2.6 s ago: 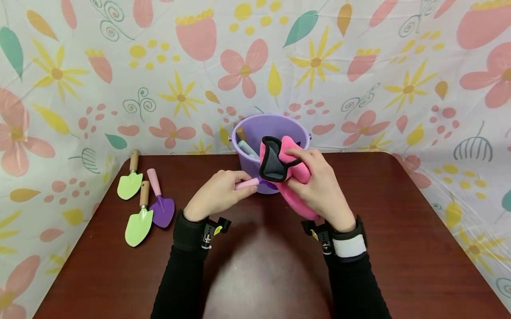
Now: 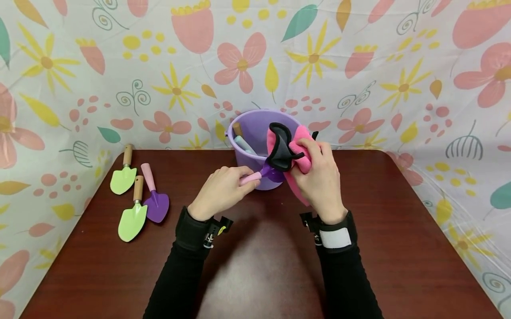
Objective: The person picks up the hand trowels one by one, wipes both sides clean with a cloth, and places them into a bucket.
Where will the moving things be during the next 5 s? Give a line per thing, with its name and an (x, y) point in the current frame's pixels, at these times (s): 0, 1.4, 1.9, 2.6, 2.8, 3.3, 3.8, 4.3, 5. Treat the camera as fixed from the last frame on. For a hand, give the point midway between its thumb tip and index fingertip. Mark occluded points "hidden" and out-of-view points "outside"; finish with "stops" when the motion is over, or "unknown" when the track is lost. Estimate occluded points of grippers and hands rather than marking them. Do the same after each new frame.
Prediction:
purple square-bladed trowel with pink handle: (267, 170) (263, 158) (263, 159) (271, 159) (273, 157) (289, 160) (302, 171) (296, 172) (287, 169)
pink cloth with black trim: (292, 157) (288, 156) (288, 156) (317, 147) (329, 144) (321, 152) (290, 156) (299, 151) (323, 150)
left hand: (263, 183) (263, 173) (264, 172) (263, 173) (264, 173) (275, 181) (284, 189) (280, 188) (273, 183)
right hand: (303, 154) (301, 157) (299, 156) (328, 145) (343, 142) (331, 139) (317, 153) (322, 142) (340, 140)

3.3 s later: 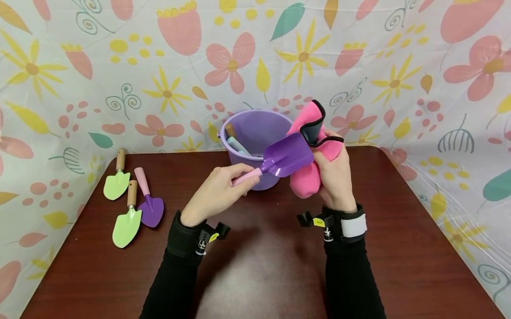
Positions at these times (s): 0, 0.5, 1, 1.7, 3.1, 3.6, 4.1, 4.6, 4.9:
purple square-bladed trowel with pink handle: (279, 160) (293, 172) (288, 172) (279, 169) (291, 177) (284, 174) (279, 159) stops
pink cloth with black trim: (312, 151) (280, 157) (290, 151) (314, 149) (313, 150) (321, 149) (312, 153) (297, 160) (309, 154)
left hand: (267, 181) (276, 190) (272, 188) (265, 183) (275, 194) (269, 188) (267, 174) stops
right hand: (322, 138) (307, 152) (313, 142) (330, 139) (331, 140) (339, 138) (325, 139) (316, 146) (322, 141)

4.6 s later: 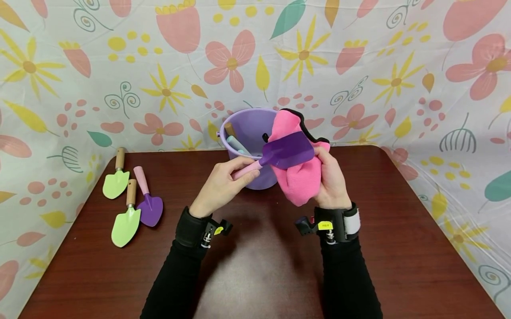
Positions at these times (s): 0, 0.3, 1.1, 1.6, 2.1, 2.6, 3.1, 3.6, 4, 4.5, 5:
purple square-bladed trowel with pink handle: (279, 154) (277, 157) (267, 157) (256, 139) (255, 142) (251, 151) (257, 156) (259, 158) (248, 156) stops
pink cloth with black trim: (297, 159) (309, 154) (331, 149) (344, 148) (343, 163) (325, 185) (316, 196) stops
left hand: (267, 171) (266, 173) (256, 173) (250, 150) (253, 143) (257, 137) (261, 149) (264, 152) (261, 145) (236, 146) (193, 176)
right hand: (316, 146) (322, 141) (350, 136) (356, 127) (351, 144) (333, 169) (323, 179) (320, 185) (323, 180) (325, 183) (322, 186)

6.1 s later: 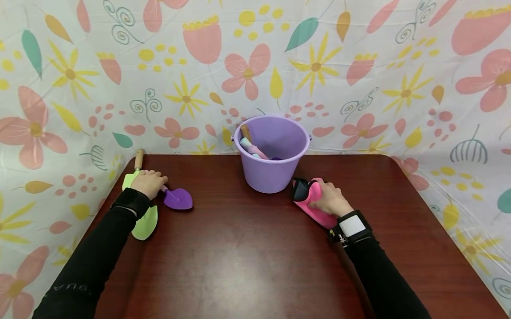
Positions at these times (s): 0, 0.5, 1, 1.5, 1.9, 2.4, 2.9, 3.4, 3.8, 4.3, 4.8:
purple pointed trowel with pink handle: (172, 196) (189, 183) (213, 175) (238, 169) (257, 162) (271, 157) (284, 157) (295, 156) (295, 155) (282, 147) (273, 143)
pink cloth with black trim: (314, 201) (314, 203) (313, 201) (317, 186) (302, 170) (293, 159) (295, 155) (325, 150) (331, 150) (309, 153) (291, 160)
left hand: (169, 185) (178, 179) (200, 179) (225, 182) (245, 181) (269, 171) (280, 174) (284, 180) (282, 179) (278, 173) (274, 171)
right hand: (319, 193) (318, 200) (317, 194) (321, 177) (309, 162) (299, 151) (302, 150) (332, 144) (342, 143) (317, 147) (295, 157)

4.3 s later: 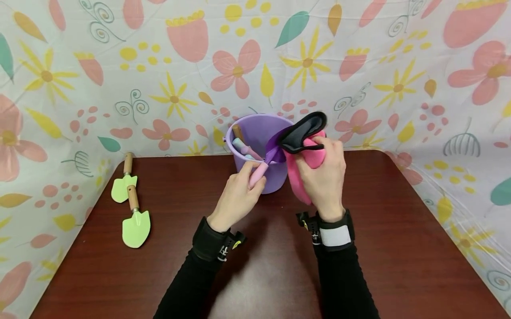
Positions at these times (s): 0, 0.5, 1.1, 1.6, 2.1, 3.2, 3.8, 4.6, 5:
purple pointed trowel with pink handle: (272, 152) (266, 148) (275, 156) (284, 161) (290, 164) (294, 154) (296, 165) (292, 175) (287, 174)
pink cloth with black trim: (303, 153) (284, 160) (298, 157) (319, 152) (334, 148) (301, 166) (295, 161) (317, 153) (327, 153)
left hand: (272, 174) (267, 172) (274, 176) (280, 182) (282, 184) (284, 181) (283, 187) (277, 192) (274, 191)
right hand: (311, 146) (288, 157) (303, 151) (328, 144) (347, 138) (316, 140) (318, 143) (339, 133) (351, 133)

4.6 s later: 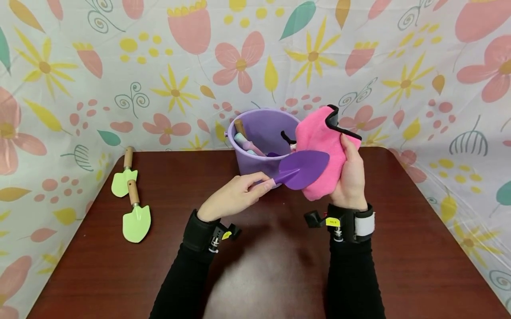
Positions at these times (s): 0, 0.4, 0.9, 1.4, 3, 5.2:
purple pointed trowel with pink handle: (295, 173) (291, 172) (281, 161) (269, 136) (290, 165) (265, 142)
pink cloth with black trim: (322, 151) (333, 151) (332, 154) (309, 160) (308, 160) (348, 162)
left hand: (280, 190) (277, 189) (270, 179) (264, 164) (275, 189) (256, 151)
right hand: (345, 130) (358, 130) (358, 130) (331, 138) (330, 143) (370, 146)

